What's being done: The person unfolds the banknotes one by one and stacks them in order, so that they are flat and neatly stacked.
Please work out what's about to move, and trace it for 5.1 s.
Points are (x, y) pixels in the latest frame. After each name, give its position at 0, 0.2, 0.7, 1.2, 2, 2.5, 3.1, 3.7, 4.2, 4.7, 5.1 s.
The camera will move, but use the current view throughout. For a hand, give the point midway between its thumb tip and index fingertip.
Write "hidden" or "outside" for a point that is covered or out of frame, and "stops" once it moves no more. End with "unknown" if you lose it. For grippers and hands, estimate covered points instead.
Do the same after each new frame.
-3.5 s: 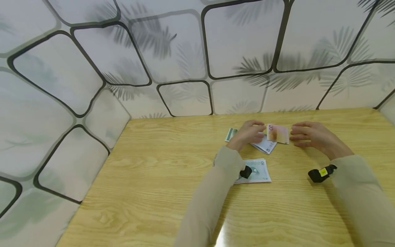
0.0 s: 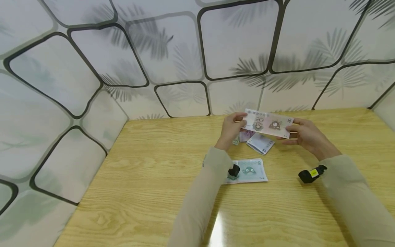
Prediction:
pinkish-tan 20 banknote: (267, 124) (265, 125) (263, 126) (259, 127) (255, 129) (253, 132) (249, 135) (247, 138) (246, 142) (245, 145) (243, 148)
left hand: (247, 119) (244, 120) (241, 120) (236, 122) (232, 125) (229, 127) (225, 130) (223, 134) (221, 137) (219, 141) (218, 143)
right hand: (283, 122) (282, 122) (279, 125) (279, 123) (276, 123) (274, 125) (271, 129) (269, 132) (268, 135) (266, 139) (264, 141)

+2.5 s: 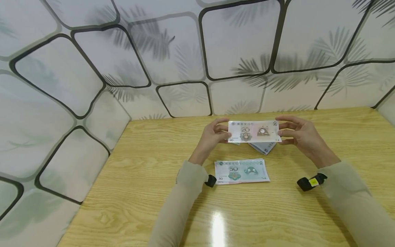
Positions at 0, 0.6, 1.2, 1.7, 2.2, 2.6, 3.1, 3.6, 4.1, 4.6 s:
pinkish-tan 20 banknote: (254, 132) (251, 135) (249, 138) (248, 141) (246, 145) (245, 148) (243, 152) (242, 160) (242, 163) (243, 169)
left hand: (230, 127) (227, 130) (224, 134) (223, 137) (221, 141) (219, 143) (218, 146) (217, 152) (218, 156) (220, 161)
right hand: (276, 125) (272, 129) (271, 132) (270, 135) (268, 139) (266, 141) (263, 145) (260, 151) (261, 154) (261, 158)

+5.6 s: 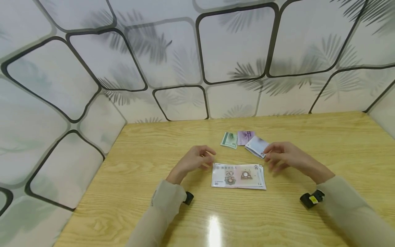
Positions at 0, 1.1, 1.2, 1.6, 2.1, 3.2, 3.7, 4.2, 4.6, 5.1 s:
left hand: (214, 156) (230, 146) (231, 147) (237, 146) (241, 145) (250, 148) (250, 147) (248, 146) (249, 138) (239, 133)
right hand: (264, 155) (271, 141) (271, 140) (271, 139) (270, 139) (267, 141) (267, 141) (267, 143) stops

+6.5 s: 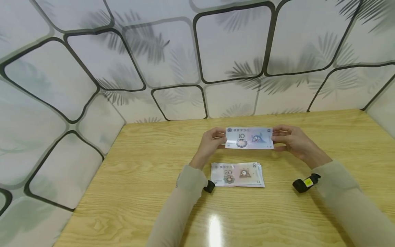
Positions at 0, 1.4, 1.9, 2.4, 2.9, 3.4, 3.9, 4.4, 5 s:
blue 10 banknote: (249, 138) (244, 142) (243, 143) (242, 145) (242, 148) (242, 153) (242, 158) (239, 160) (238, 164)
left hand: (227, 135) (221, 139) (219, 139) (217, 141) (217, 145) (216, 149) (216, 154) (214, 157) (212, 157)
right hand: (269, 135) (266, 138) (265, 139) (265, 141) (265, 144) (265, 150) (265, 154) (262, 156) (258, 156)

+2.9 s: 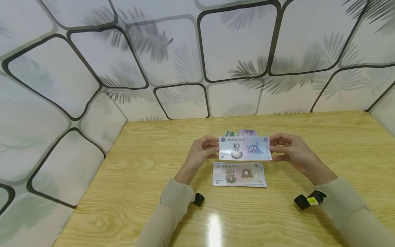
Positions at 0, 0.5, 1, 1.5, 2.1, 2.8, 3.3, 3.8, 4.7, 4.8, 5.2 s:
blue 10 banknote: (245, 148) (245, 153) (244, 157) (242, 160) (240, 164) (238, 169) (238, 170) (239, 172) stops
left hand: (219, 145) (219, 148) (218, 154) (217, 156) (214, 156) (214, 160) (215, 161) (215, 161) (213, 161) stops
right hand: (268, 144) (268, 150) (268, 154) (265, 156) (261, 156) (260, 158) (260, 160) (260, 162) (261, 161) (261, 161) (264, 160)

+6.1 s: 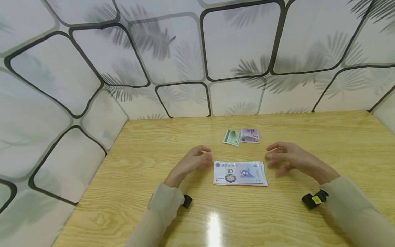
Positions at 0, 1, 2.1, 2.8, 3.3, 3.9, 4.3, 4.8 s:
purple 5 banknote: (250, 136) (250, 136) (251, 136) (248, 133) (248, 133) (251, 128) (253, 127) (258, 130)
left hand: (211, 153) (223, 137) (243, 132) (246, 130) (244, 131) (248, 130) (248, 131) (246, 128)
right hand: (266, 153) (265, 141) (258, 134) (255, 132) (257, 128) (258, 130) (260, 124) (260, 120)

